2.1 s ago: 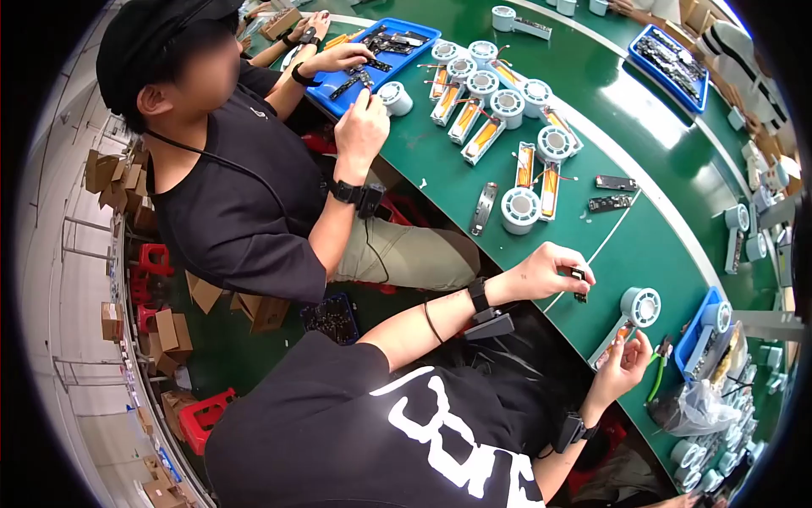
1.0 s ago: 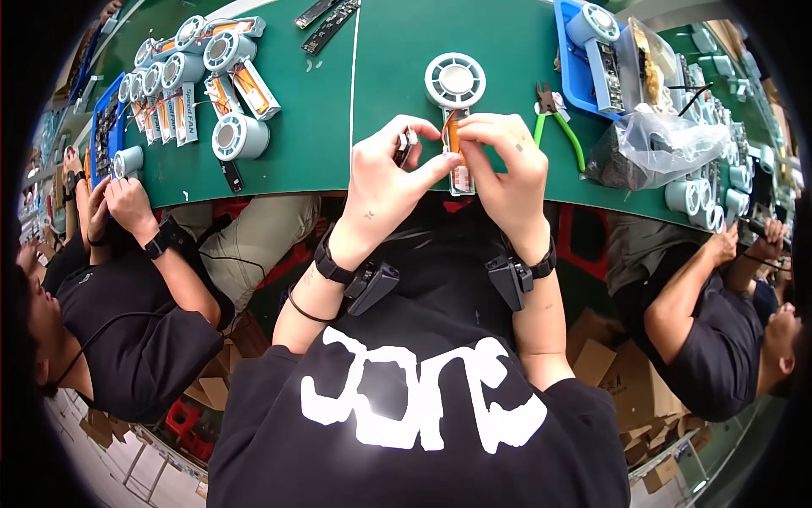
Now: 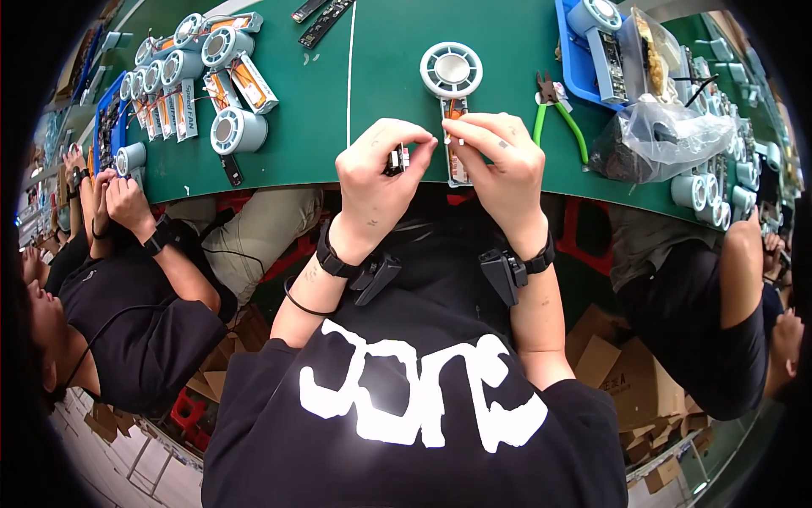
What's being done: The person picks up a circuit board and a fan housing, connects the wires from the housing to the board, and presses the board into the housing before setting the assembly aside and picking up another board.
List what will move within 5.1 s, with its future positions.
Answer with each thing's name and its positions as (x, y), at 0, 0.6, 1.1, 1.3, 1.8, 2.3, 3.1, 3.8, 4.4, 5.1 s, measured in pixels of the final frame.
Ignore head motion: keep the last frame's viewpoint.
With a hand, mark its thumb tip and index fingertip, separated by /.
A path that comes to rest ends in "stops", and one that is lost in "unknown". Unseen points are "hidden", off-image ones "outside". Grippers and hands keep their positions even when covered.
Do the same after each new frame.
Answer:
black circuit board: (397, 160) (399, 157) (439, 133) (430, 132) (397, 147) (403, 131) (408, 125) (416, 126) (423, 139) (434, 134)
light blue fan housing: (453, 102) (450, 99) (469, 97) (481, 102) (451, 95) stops
left hand: (430, 144)/(426, 131) (425, 138)/(423, 130) (460, 122)/(456, 110) (457, 128)/(453, 116) (384, 111)/(411, 113) (403, 119)/(418, 107) (410, 122)/(420, 110) (414, 133)/(428, 111) (421, 144)/(434, 118) (388, 214)/(396, 155)
right hand: (458, 139)/(448, 122) (475, 124)/(470, 111) (471, 122)/(465, 112) (476, 129)/(469, 120) (435, 126)/(431, 114) (428, 125)/(424, 116) (431, 126)/(426, 118) (437, 125)/(437, 115) (437, 132)/(442, 122) (449, 122)/(446, 110)

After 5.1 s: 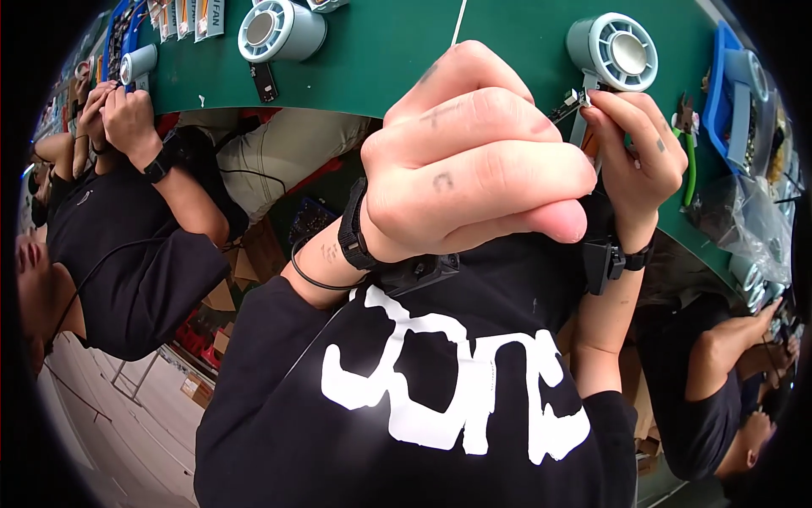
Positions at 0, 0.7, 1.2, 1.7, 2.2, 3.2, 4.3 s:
black circuit board: (566, 108) (552, 164) (576, 187) (661, 123) (671, 131) (649, 144) (643, 149)
left hand: (560, 273)/(569, 155) (572, 156)/(581, 104) (549, 117)/(553, 106) (619, 120)/(624, 102) (584, 103)/(596, 95) (635, 100)/(642, 87) (628, 96)/(640, 87)
right hand: (586, 101)/(595, 89) (610, 149)/(648, 134) (559, 178)/(594, 153) (660, 107)/(671, 66) (674, 110)/(669, 71) (661, 137)/(654, 93) (656, 144)/(653, 102)

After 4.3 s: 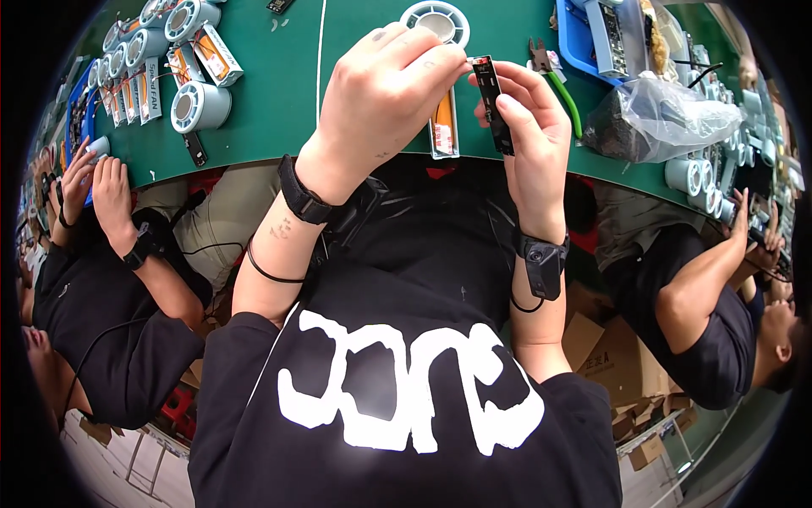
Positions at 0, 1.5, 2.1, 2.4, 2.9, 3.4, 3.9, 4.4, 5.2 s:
black circuit board: (494, 105) (478, 95) (480, 101) (477, 108) (485, 78) (496, 93) (494, 97) (496, 101) (487, 101)
left hand: (455, 68)/(456, 54) (447, 86)/(462, 69) (449, 88)/(461, 68) (454, 100)/(457, 81) (419, 92)/(421, 77) (450, 88)/(454, 73) (467, 92)/(458, 83) (466, 84)/(455, 83) (467, 85)/(458, 80)
right hand: (501, 94)/(489, 63) (468, 115)/(486, 77) (480, 115)/(477, 78) (483, 118)/(472, 83) (490, 76)/(481, 41) (500, 88)/(495, 53) (491, 117)/(496, 80) (490, 120)/(498, 80) (486, 118)/(487, 83)

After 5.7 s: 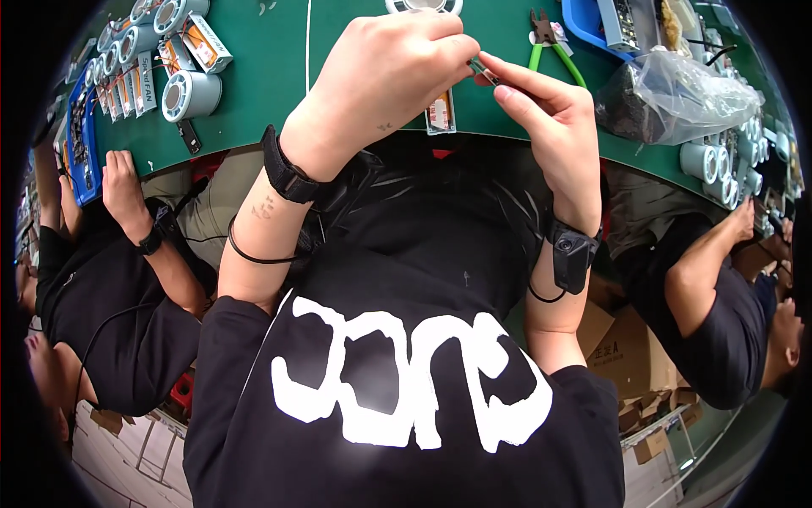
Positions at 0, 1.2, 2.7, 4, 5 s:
black circuit board: (487, 75) (493, 74) (484, 93) (536, 113) (522, 81)
left hand: (461, 65)/(462, 46) (456, 77)/(445, 69) (445, 80)/(451, 57) (496, 104)/(505, 66) (456, 94)/(465, 56)
right hand: (494, 87)/(482, 55) (504, 80)/(476, 60) (498, 101)/(477, 63) (556, 138)/(509, 97) (551, 101)/(494, 67)

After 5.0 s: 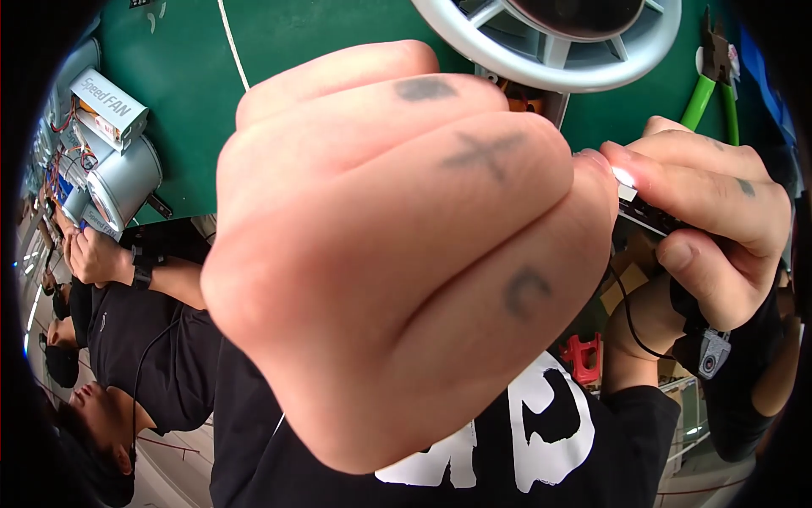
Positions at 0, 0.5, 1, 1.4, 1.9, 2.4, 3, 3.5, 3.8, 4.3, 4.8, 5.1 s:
black circuit board: (650, 216) (669, 253) (626, 250) (606, 286) (579, 325) (575, 314) (569, 301) (578, 310) (580, 299) (566, 272) (581, 297) (602, 300)
left hand: (531, 199)/(571, 155) (540, 205)/(582, 161) (524, 209)/(576, 173) (478, 236)/(513, 223) (472, 251)/(499, 232) (481, 265)/(506, 239) (493, 296)/(521, 269) (519, 323)/(553, 289) (522, 321)/(558, 280) (491, 277)/(526, 239) (502, 295)/(544, 266) (514, 290)/(539, 256)
right hand: (672, 270)/(614, 163) (670, 303)/(635, 192) (605, 300)/(589, 141) (611, 409)/(638, 176) (588, 363)/(604, 191) (585, 348)/(586, 193) (566, 352)/(560, 226) (572, 353)/(551, 241) (584, 341)/(557, 224) (589, 304)/(535, 196) (602, 339)/(566, 197) (576, 321)/(611, 212)

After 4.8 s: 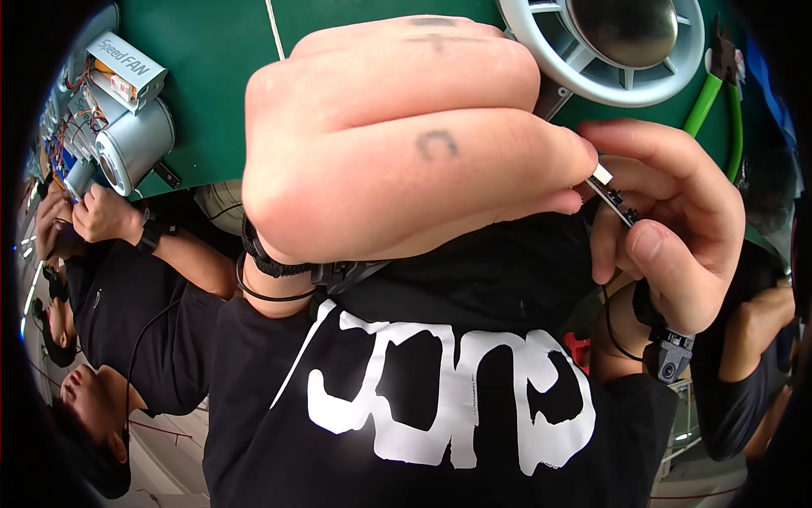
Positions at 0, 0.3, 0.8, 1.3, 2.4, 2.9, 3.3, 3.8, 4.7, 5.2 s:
black circuit board: (613, 199) (634, 200) (565, 194) (559, 148) (581, 90) (577, 87) (588, 89) (590, 102) hidden hidden
light blue fan housing: (577, 79) (577, 79) (577, 79) (511, 72) (557, 23) (576, 41) (582, 39) (582, 47) (582, 66) outside
left hand: (533, 201)/(572, 143) (545, 187)/(564, 119) (504, 207)/(496, 146) (523, 150)/(507, 53) (506, 87)/(533, 51) (548, 96)/(556, 69) (568, 76)/(567, 41) (537, 122)/(573, 73) (429, 138)/(461, 130) (433, 81)/(446, 59)
right hand: (645, 230)/(578, 114) (612, 229)/(622, 112) (565, 216)/(535, 132) (559, 185)/(541, 99) (578, 105)/(571, 59) (582, 101)/(593, 67) (585, 105)/(597, 72) (598, 112)/(627, 79) (565, 102)/(621, 72) (579, 16)/outside

